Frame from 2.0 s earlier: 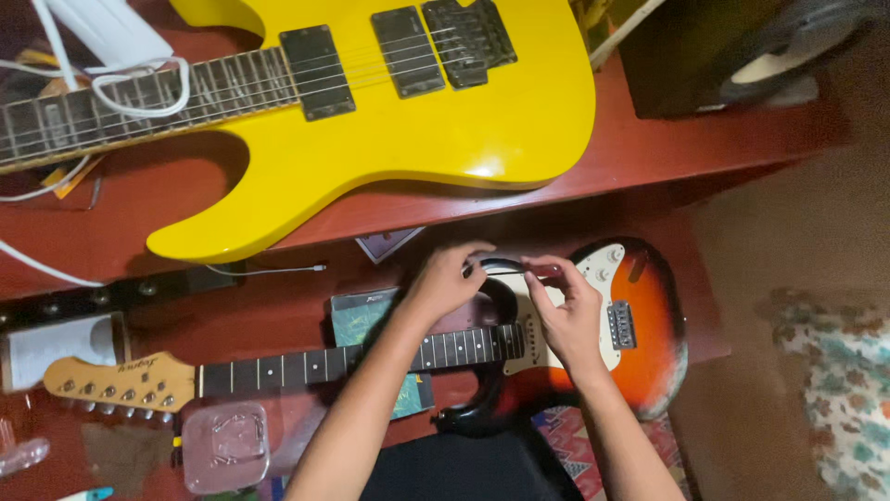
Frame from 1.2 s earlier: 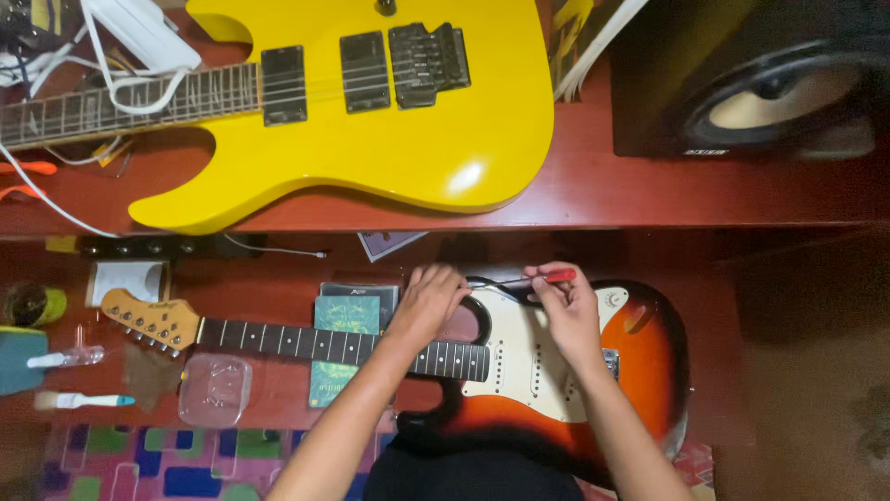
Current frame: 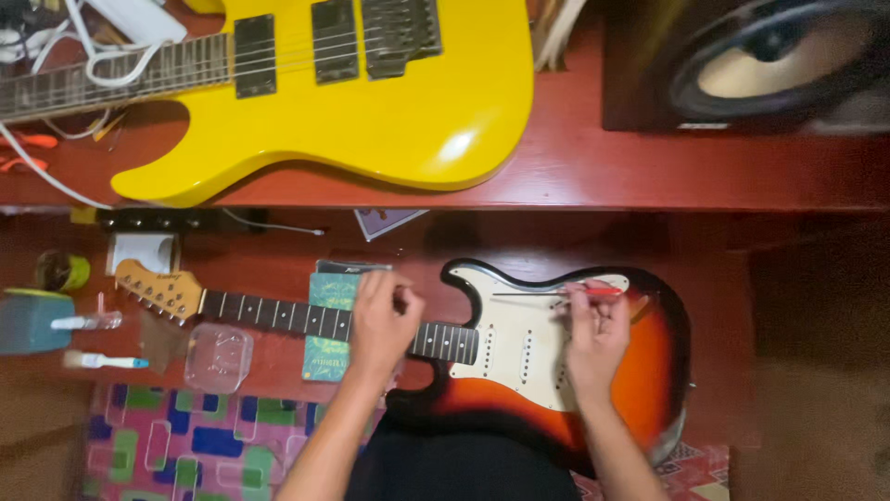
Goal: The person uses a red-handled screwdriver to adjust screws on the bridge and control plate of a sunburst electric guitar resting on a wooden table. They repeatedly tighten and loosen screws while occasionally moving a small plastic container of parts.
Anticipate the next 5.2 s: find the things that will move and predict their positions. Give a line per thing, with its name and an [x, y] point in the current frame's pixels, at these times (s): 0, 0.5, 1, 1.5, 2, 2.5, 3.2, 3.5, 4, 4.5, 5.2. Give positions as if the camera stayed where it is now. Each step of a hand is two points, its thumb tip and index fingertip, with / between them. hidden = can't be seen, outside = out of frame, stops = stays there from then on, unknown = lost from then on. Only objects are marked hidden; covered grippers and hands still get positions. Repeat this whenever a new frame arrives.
red-handled screwdriver: [563, 294] [538, 356] [564, 440] [572, 421] [576, 403] [591, 398] [576, 377] [571, 374] [608, 404] [547, 391] [437, 375]
small clear plastic container: [218, 358] [218, 358] [218, 358] [219, 363] [354, 280] [410, 262] [406, 261] [414, 237] [406, 242] [406, 228] [249, 363]
left hand: [407, 295]/[410, 290] [209, 369]/[215, 361] [251, 374]/[232, 354] [241, 380]/[245, 369] [367, 322]/[383, 305] [400, 295]/[414, 296] [426, 300]/[410, 306] [422, 279]/[426, 275] [375, 296]/[377, 272] [371, 238]/[375, 239] [218, 370]/[228, 346]
right hand: [578, 293]/[589, 279] [554, 349]/[567, 352] [582, 449]/[594, 461] [584, 430]/[596, 429] [588, 405]/[601, 405] [606, 402]/[619, 400] [590, 381]/[602, 379] [583, 377]/[601, 371] [614, 401]/[620, 395] [559, 383]/[562, 378] [446, 363]/[450, 361]

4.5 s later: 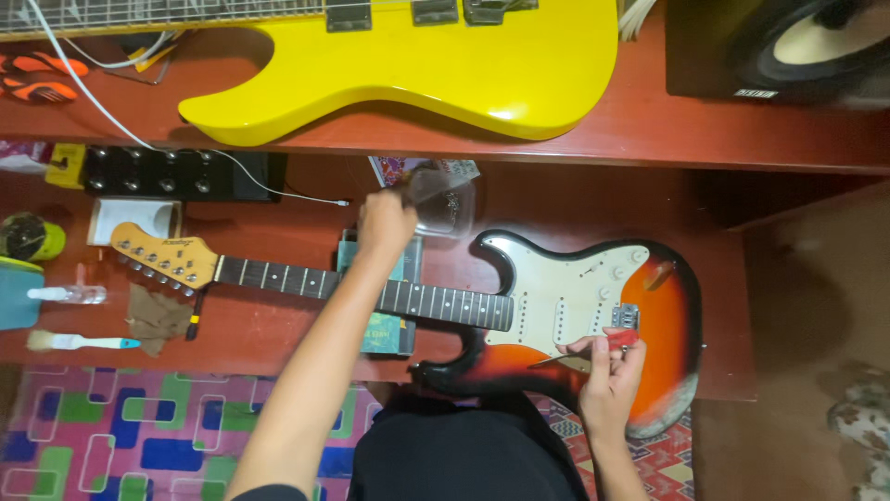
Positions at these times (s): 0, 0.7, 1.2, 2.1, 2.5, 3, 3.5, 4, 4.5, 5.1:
red-handled screwdriver: [591, 349] [489, 334] [511, 356] [619, 368] [619, 358] [622, 362] [624, 333] [643, 350] [639, 372] [640, 374]
small clear plastic container: [439, 199] [293, 325] [290, 335] [295, 338] [291, 334] [454, 306] [525, 271] [534, 271] [535, 272] [536, 278]
left hand: [402, 210]/[403, 212] [252, 335]/[260, 311] [262, 342]/[262, 324] [353, 353]/[351, 338] [318, 363]/[319, 356] [464, 354]/[477, 342] [540, 316]/[546, 301] [556, 317]/[557, 299] [551, 319]/[558, 299] [539, 325]/[557, 306]
right hand: [605, 340]/[605, 337] [500, 322]/[502, 320] [529, 349]/[532, 350] [631, 354]/[614, 345] [623, 341]/[608, 336] [615, 348]/[604, 343] [617, 330]/[601, 328] [655, 335]/[634, 345] [651, 358]/[631, 366] [648, 361]/[630, 368]

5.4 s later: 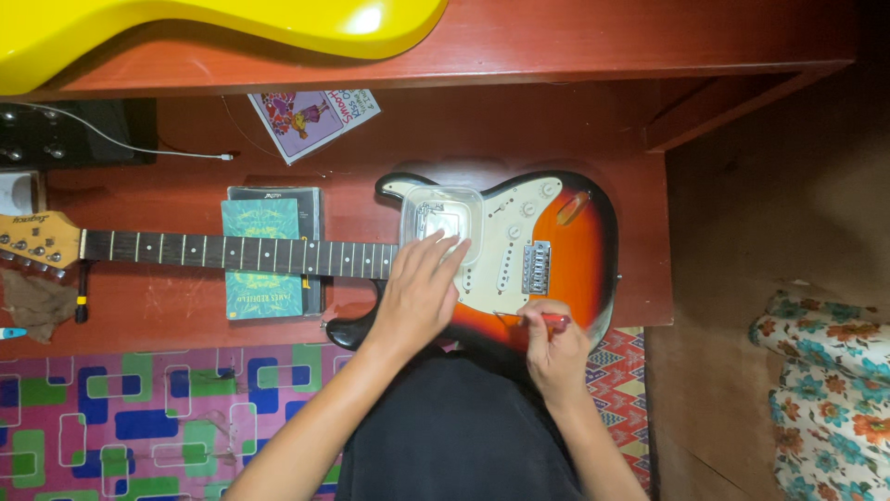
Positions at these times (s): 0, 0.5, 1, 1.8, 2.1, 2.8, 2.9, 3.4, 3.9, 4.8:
red-handled screwdriver: [535, 317] [561, 319] [526, 315] [523, 307] [530, 316] [537, 312] [541, 315] [528, 310] [567, 335] [578, 313]
left hand: [449, 276]/[468, 246] [550, 322]/[562, 315] [539, 326]/[533, 309] [553, 322]/[552, 297] [551, 325]/[535, 311] [497, 321]/[498, 316] [496, 321]/[498, 317] [497, 321]/[494, 320] [495, 319]/[490, 319] [451, 286]/[447, 290]
right hand: [530, 310]/[526, 314] [531, 321]/[549, 292] [524, 329]/[519, 304] [512, 317]/[519, 304] [505, 323]/[514, 308] [529, 323]/[540, 271] [547, 321]/[552, 284] [524, 306]/[521, 300] [583, 346]/[579, 331] [599, 312]/[592, 301]

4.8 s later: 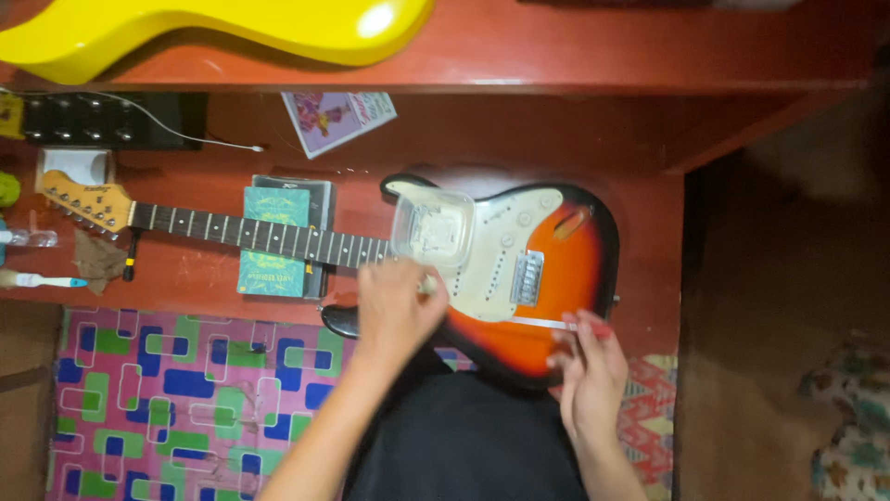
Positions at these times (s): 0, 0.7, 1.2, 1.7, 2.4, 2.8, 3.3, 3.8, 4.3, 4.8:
red-handled screwdriver: [563, 326] [507, 330] [462, 330] [460, 322] [443, 307] [454, 294] [444, 290] [449, 298] [441, 300] [417, 307]
left hand: [434, 281]/[431, 285] [395, 265]/[395, 265] [439, 303]/[442, 298] [438, 304]/[440, 302] [420, 313]/[438, 299] [442, 304]/[452, 290] [457, 297]/[437, 286] [462, 314]/[457, 290] [431, 301]/[443, 298] [410, 323]/[408, 302]
right hand: [584, 327]/[581, 315] [516, 332]/[515, 321] [463, 331]/[460, 323] [462, 319]/[460, 320] [446, 308]/[462, 303] [458, 307]/[479, 275] [435, 307]/[446, 289] [463, 309]/[459, 280] [451, 310]/[464, 294] [424, 320]/[430, 294]

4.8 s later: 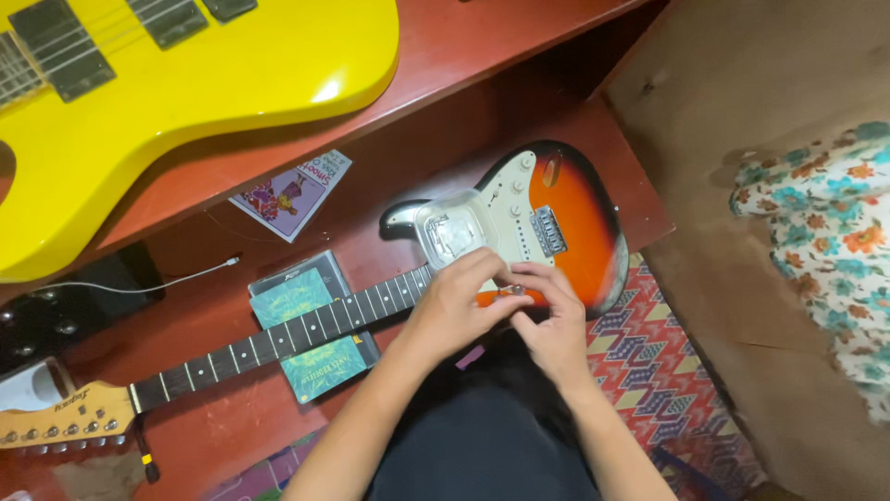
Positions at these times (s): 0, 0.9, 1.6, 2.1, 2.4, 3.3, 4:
red-handled screwdriver: [510, 291] [544, 270] [515, 251] [504, 268] [522, 256] [553, 262] [560, 261]
left hand: [524, 301]/[511, 285] [552, 276]/[553, 265] [543, 251]/[534, 228] [515, 262]/[516, 252] [541, 254]/[537, 243] [498, 296]/[497, 293] [501, 289]/[499, 293]
right hand: [510, 304]/[507, 277] [535, 278]/[544, 235] [517, 264]/[504, 239] [512, 276]/[495, 236] [527, 267]/[510, 239] [579, 214]/[564, 214] [578, 214]/[566, 216]

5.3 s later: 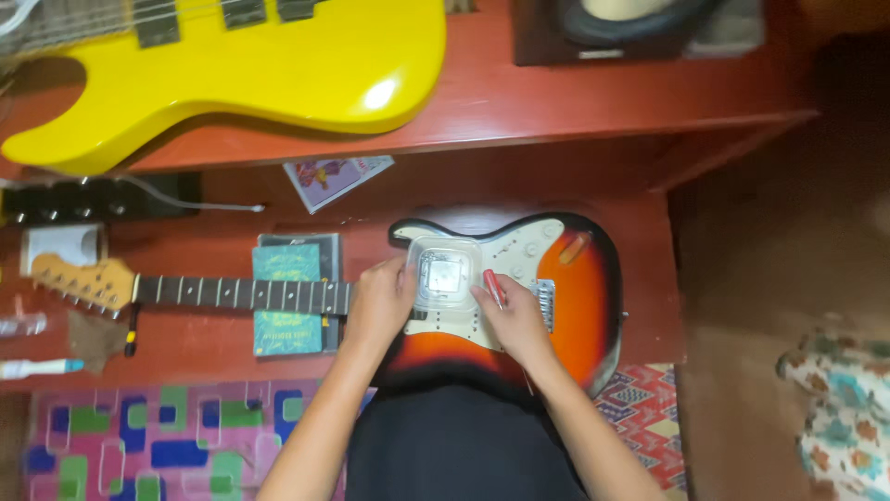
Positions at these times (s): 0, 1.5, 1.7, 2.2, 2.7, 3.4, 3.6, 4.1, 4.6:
red-handled screwdriver: [496, 295] [473, 387] [522, 345] [578, 331] [580, 297] [573, 293] [576, 293] [558, 285] [551, 264]
small clear plastic container: [445, 273] [189, 339] [198, 337] [300, 350] [445, 313] [444, 305] stops
left hand: [411, 272]/[414, 269] [178, 336]/[181, 320] [184, 346]/[184, 332] [271, 375]/[263, 349] [416, 322]/[415, 303] [411, 318]/[402, 292] [408, 316]/[401, 293] [457, 290]/[469, 270] [568, 275]/[560, 256]
right hand: [474, 288]/[478, 279] [485, 381]/[482, 379] [534, 336]/[526, 338] [587, 319]/[574, 325] [577, 279]/[560, 293] [569, 279]/[557, 292] [573, 278]/[560, 291] [542, 277]/[536, 274] [549, 280]/[559, 264]

